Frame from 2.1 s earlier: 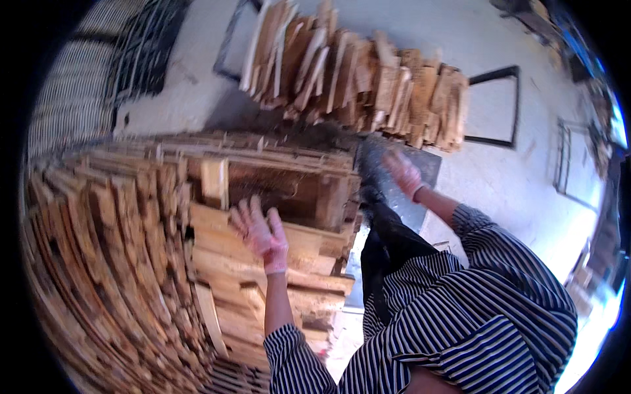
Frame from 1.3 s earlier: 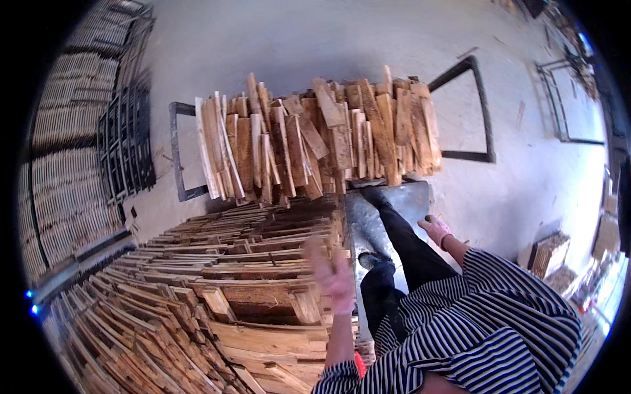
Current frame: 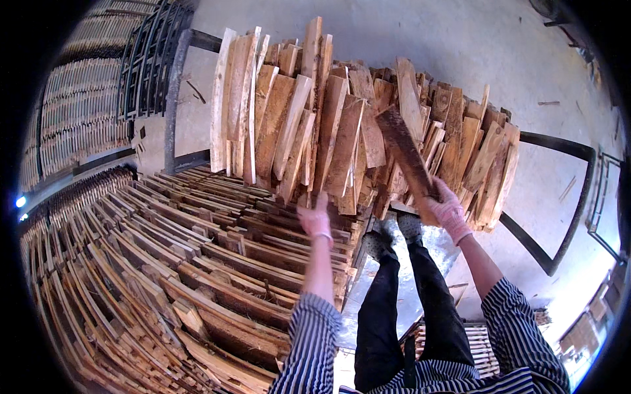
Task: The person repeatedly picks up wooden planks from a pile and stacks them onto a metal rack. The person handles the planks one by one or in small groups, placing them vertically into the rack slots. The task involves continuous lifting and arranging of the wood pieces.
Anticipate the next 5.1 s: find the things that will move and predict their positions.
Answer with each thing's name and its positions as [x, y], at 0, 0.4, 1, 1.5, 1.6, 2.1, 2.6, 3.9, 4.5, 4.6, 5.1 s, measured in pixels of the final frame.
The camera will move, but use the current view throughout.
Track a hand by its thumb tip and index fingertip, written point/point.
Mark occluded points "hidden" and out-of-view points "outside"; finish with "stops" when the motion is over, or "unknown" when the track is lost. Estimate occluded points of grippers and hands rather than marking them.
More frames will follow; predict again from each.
dark bark-edged plank: [406, 160] [424, 165] stops
bundle of long light planks: hidden hidden [338, 103] [380, 142] [380, 160] [382, 179] [382, 279] outside outside outside outside
short wooden block: [245, 391] [245, 391] [245, 391] [245, 391] [245, 391] [245, 391] [245, 391] [245, 391] outside outside [214, 351]
left hand: [321, 192]/[307, 200] [297, 186]/[301, 191] [332, 192]/[330, 198] [385, 206]/[371, 195] [406, 242]/[384, 223] [381, 236]/[389, 220] [359, 278]/[383, 252] outside outside outside outside
right hand: [422, 195]/[425, 177] [332, 191]/[338, 170] [363, 163]/[362, 153] [427, 231]/[431, 188] [412, 260]/[430, 205] [393, 221]/[411, 172] [436, 354]/[448, 277] [240, 345]/[219, 328] outside outside [249, 361]/[231, 347]

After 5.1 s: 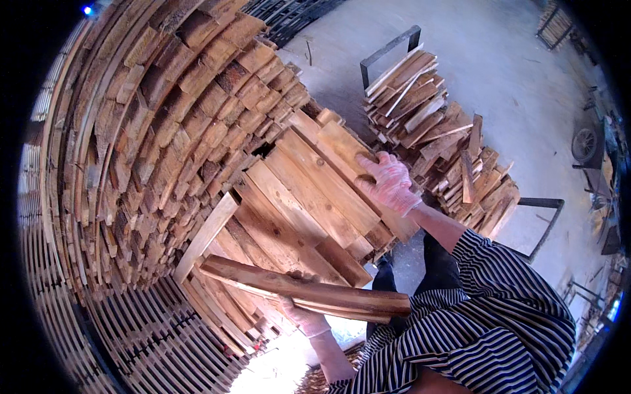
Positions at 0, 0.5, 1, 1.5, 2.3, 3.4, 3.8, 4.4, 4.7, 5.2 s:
bundle of long light planks: [304, 290] [324, 262] [358, 181] [382, 191] [334, 221] hidden hidden hidden hidden hidden
long pale flat boards: [206, 236] [206, 236] [206, 236] [206, 236] [206, 236] [195, 249] [190, 265] [197, 248] stops
left hand: [281, 297]/[287, 275] [297, 262]/[308, 238] [341, 191]/[365, 175] [345, 172]/[375, 163] [301, 221]/[324, 201] [235, 284]/[217, 294] [253, 329]/[230, 326] [246, 294]/[226, 281] [266, 255]/[234, 240] [466, 186]/[455, 188]
right hand: [359, 185]/[360, 160] [343, 233]/[329, 202] [381, 224]/[372, 179] [387, 207]/[377, 170] [371, 172]/[364, 154] [235, 222]/[209, 215] [228, 238]/[206, 233] [250, 289]/[224, 271] [387, 232]/[392, 195] [482, 237]/[488, 226]

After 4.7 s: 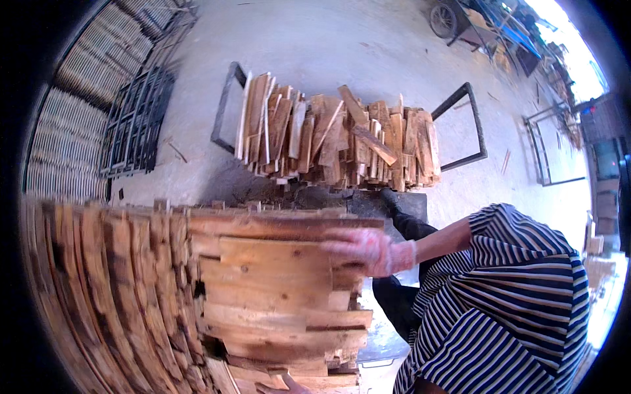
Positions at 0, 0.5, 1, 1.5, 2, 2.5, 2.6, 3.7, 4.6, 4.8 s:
bundle of rough brown planks: hidden [341, 130] [327, 155] [342, 144] [367, 130] [409, 139] [415, 129] [318, 277] [289, 375] [290, 382]
flat brown plank: [327, 128] [327, 128] [327, 128] [327, 128] [335, 131] [343, 154] stops
left hand: [277, 367]/[246, 375] [379, 160]/[372, 168] [311, 180]/[316, 189] [342, 176]/[342, 178] [386, 157]/[383, 166] [431, 177]/[425, 185] [439, 166]/[433, 173] [319, 291]/[315, 266] [292, 363]/[287, 352] [294, 370]/[297, 360]
right hand: [345, 274]/[321, 245] [429, 186]/[426, 171] [365, 170]/[366, 161] [334, 150]/[347, 147] [377, 134]/[373, 137] [423, 161]/[418, 174] [435, 151]/[427, 161] [399, 273]/[344, 237] [325, 366]/[288, 340] [319, 364]/[284, 350]

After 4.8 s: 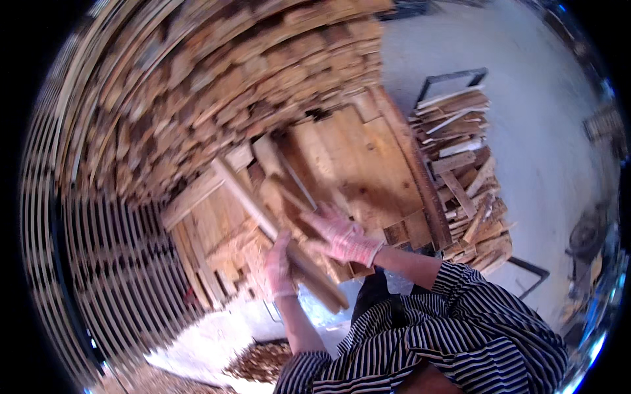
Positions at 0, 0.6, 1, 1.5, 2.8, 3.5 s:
short tan plank: [237, 241] [237, 241] [237, 241] [237, 241] [237, 241] [249, 231]
bundle of rough brown planks: [281, 231] [308, 235] [303, 232] [321, 241] [301, 176] hidden
wide light plank: hidden [407, 156] [398, 141] [415, 162] stops
narrow brown plank: hidden hidden hidden hidden [390, 285] [406, 279]
left hand: [285, 232]/[289, 230] [298, 205]/[280, 212] [310, 211]/[272, 222] [327, 229]/[310, 208] [311, 213]/[286, 191] [252, 251]/[238, 220]
right hand: [307, 251]/[305, 212] [406, 196]/[414, 172] [402, 176]/[408, 152] [341, 262]/[348, 215] [385, 280]/[388, 274] [385, 289]/[407, 269]

